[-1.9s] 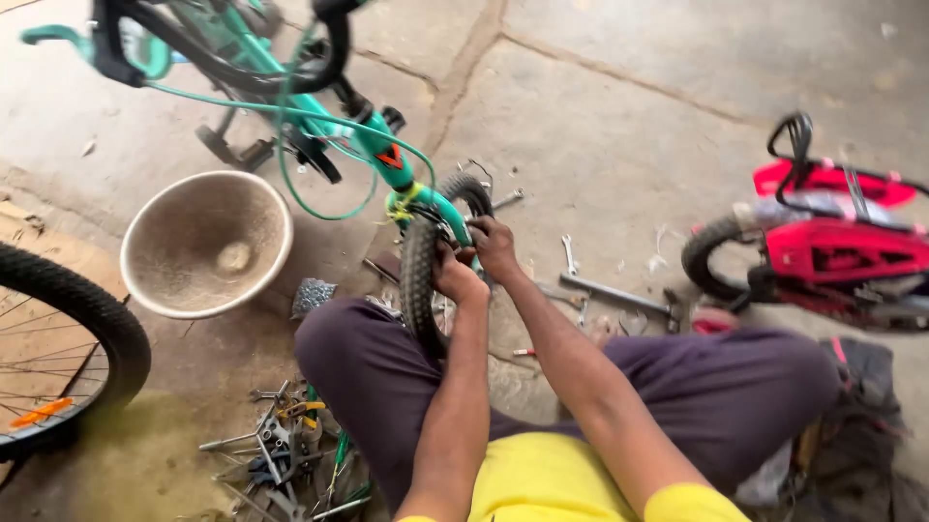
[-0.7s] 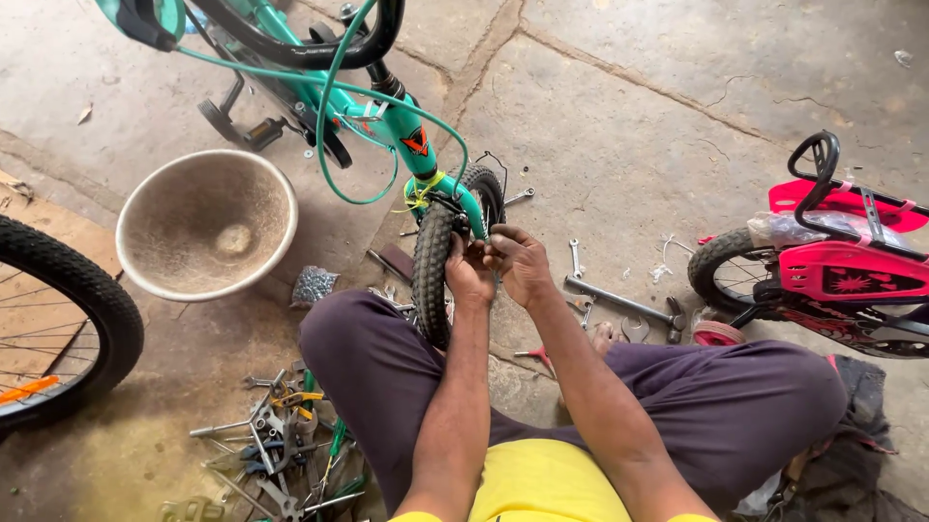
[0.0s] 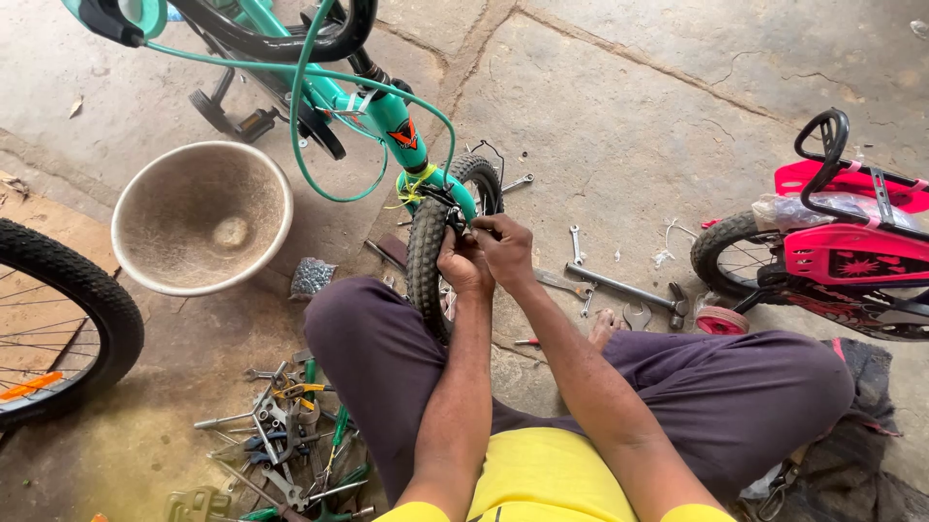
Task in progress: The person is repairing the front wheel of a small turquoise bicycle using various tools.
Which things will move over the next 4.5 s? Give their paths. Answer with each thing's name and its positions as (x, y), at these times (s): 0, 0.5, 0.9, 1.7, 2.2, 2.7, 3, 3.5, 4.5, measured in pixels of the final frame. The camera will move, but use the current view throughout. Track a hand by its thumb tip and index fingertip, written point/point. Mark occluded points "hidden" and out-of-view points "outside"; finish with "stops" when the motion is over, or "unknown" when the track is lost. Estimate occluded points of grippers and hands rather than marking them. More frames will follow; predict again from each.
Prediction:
right hand: (475, 230)/(473, 221) (465, 234)/(460, 228) (462, 232)/(460, 226) (486, 235)/(483, 227) (470, 234)/(471, 230) (471, 232)/(470, 221) (472, 230)/(474, 227) (489, 242)/(478, 230) (472, 229)/(478, 234)

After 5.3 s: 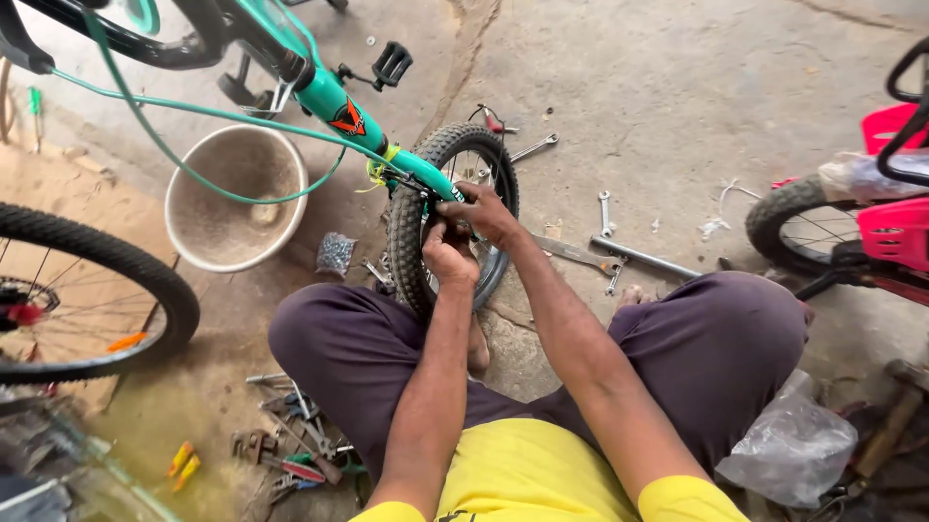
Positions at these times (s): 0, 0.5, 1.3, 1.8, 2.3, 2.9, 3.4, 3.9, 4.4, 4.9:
small turquoise bicycle: (344, 119) (347, 113) (356, 113) (357, 115) (350, 116) (343, 116) (357, 118) (361, 123) (364, 122) (379, 120)
small silver combination wrench: (605, 213) (605, 213) (605, 213) (605, 213) (605, 213) (605, 213) (605, 218) (581, 194) (478, 216) (469, 224)
left hand: (440, 219)/(441, 205) (430, 216)/(445, 205) (431, 212)/(449, 194) (432, 215)/(449, 194) (431, 215)/(452, 192) (427, 208)/(446, 192) (435, 206)/(450, 193) (436, 211)/(450, 191) (433, 220)/(447, 204) (445, 222)/(469, 215)
right hand: (437, 210)/(439, 203) (445, 209)/(451, 187) (446, 210)/(443, 197) (445, 208)/(448, 203) (447, 208)/(449, 201) (613, 230)/(623, 215) (603, 229)/(604, 221) (575, 205)/(574, 194) (495, 220)/(487, 212) (483, 232)/(477, 229)

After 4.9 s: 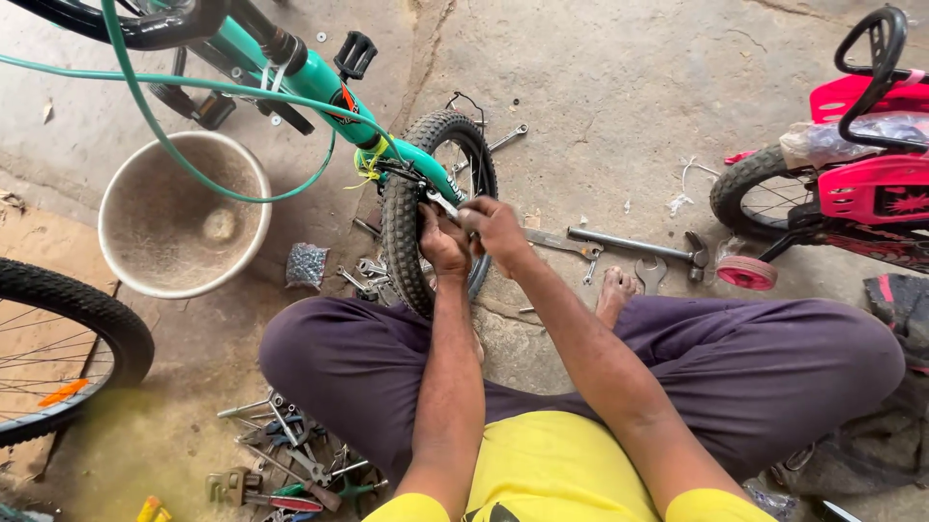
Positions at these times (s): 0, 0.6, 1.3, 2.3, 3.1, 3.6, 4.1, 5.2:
small turquoise bicycle: (341, 106) (350, 105) (325, 80) (365, 99) (346, 100) (321, 91) (314, 87) (343, 99)
small silver combination wrench: (447, 207) (482, 205) (460, 201) (466, 208) (473, 216) (462, 199) (459, 185) (462, 202)
left hand: (419, 209)/(443, 200) (421, 203)/(432, 185) (410, 190)/(435, 177) (434, 195)/(461, 188) (426, 199)/(451, 180) (417, 198)/(444, 180) (415, 194)/(437, 185) (426, 206)/(442, 205)
right hand: (462, 214)/(456, 212) (480, 214)/(482, 187) (476, 212)/(472, 207) (480, 208)/(474, 206) (486, 235)/(468, 208) (468, 219)/(463, 195) stops

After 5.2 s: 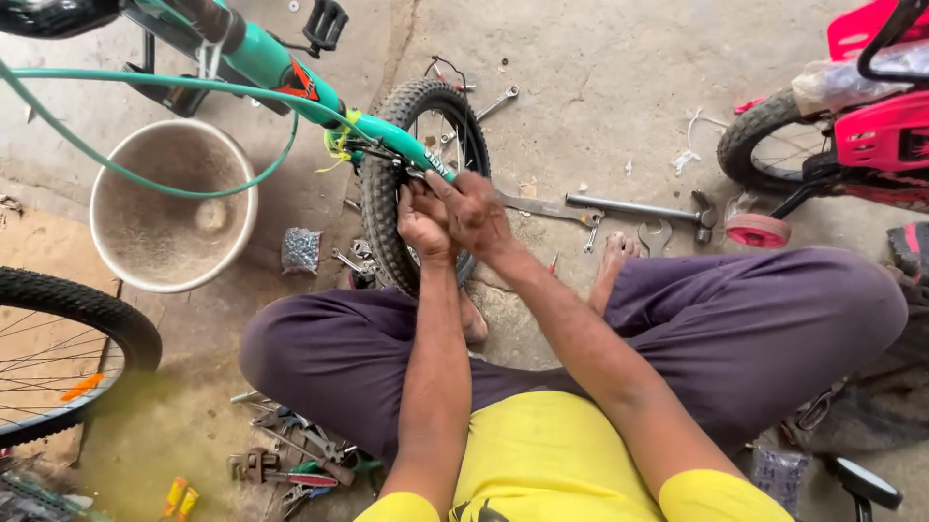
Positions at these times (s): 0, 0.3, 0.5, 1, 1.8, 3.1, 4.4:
small turquoise bicycle: (296, 84) (271, 81) (271, 80) (277, 79) (286, 69) (303, 96) (299, 104)
small silver combination wrench: (422, 183) (408, 176) (421, 166) (452, 143) (444, 167) (442, 175) (429, 204)
left hand: (399, 187)/(414, 185) (389, 190)/(412, 170) (399, 186)/(425, 169) (409, 189)/(414, 166) (425, 330)/(403, 324) (417, 162)/(415, 132) (409, 162)/(403, 139)
right hand: (437, 193)/(429, 169) (419, 207)/(414, 173) (404, 207)/(413, 189) (443, 158)/(441, 151) (424, 171)/(430, 167) (450, 178)/(446, 171) (433, 202)/(430, 200)

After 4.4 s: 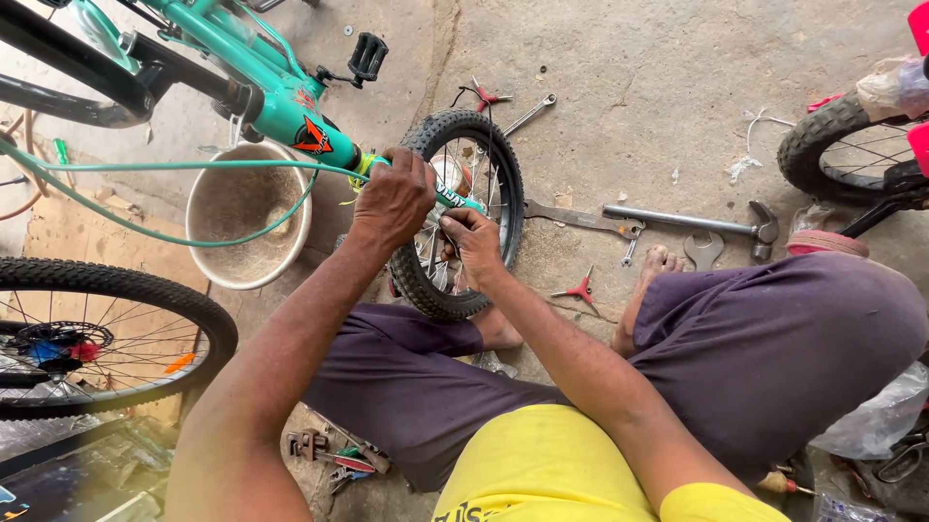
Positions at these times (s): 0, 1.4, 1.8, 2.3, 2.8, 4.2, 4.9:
small turquoise bicycle: (311, 136) (318, 132) (325, 133) (324, 140) (334, 132) (336, 106) (354, 101)
small silver combination wrench: (440, 220) (444, 224) (439, 236) (453, 224) (455, 222) (399, 129) (404, 109)
left hand: (414, 183)/(410, 162) (424, 180)/(415, 167) (429, 180)/(420, 170) (426, 186)/(419, 171) (434, 182)/(427, 166) (427, 184)/(393, 181) (432, 184)/(397, 181)
right hand: (443, 218)/(442, 216) (453, 222)/(448, 220) (442, 231)/(437, 241) (459, 219)/(452, 230) (453, 225)/(450, 235) (409, 136)/(390, 124) (387, 130)/(399, 130)

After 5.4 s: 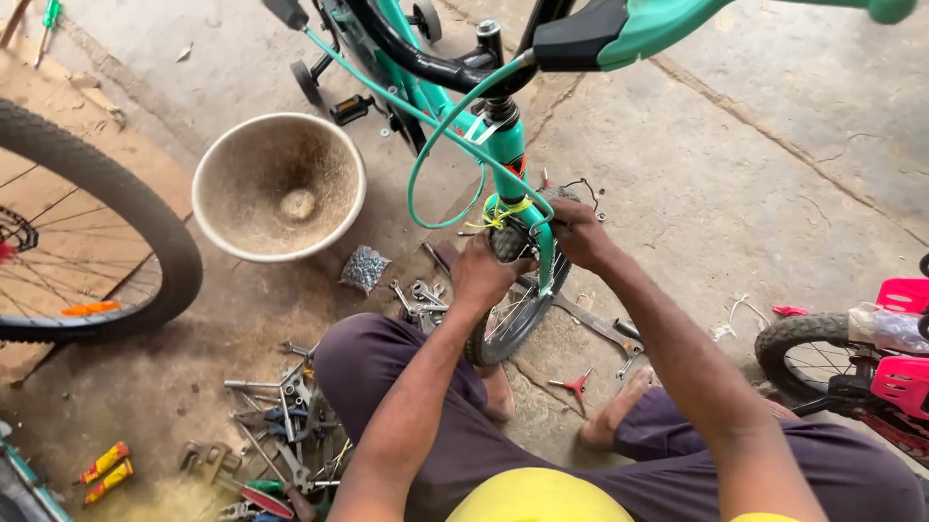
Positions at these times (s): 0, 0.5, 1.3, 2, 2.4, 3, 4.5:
left hand: (537, 266)/(494, 239) (538, 270)/(499, 244) (535, 267)/(491, 240) (537, 262)/(494, 240) (538, 263)/(497, 244) (543, 264)/(496, 243) (464, 246)/(464, 266)
right hand: (547, 220)/(530, 214) (554, 224)/(530, 216) (553, 219)/(544, 210) (560, 228)/(542, 219) (547, 226)/(536, 212) (553, 229)/(536, 215) (480, 351)/(471, 331)

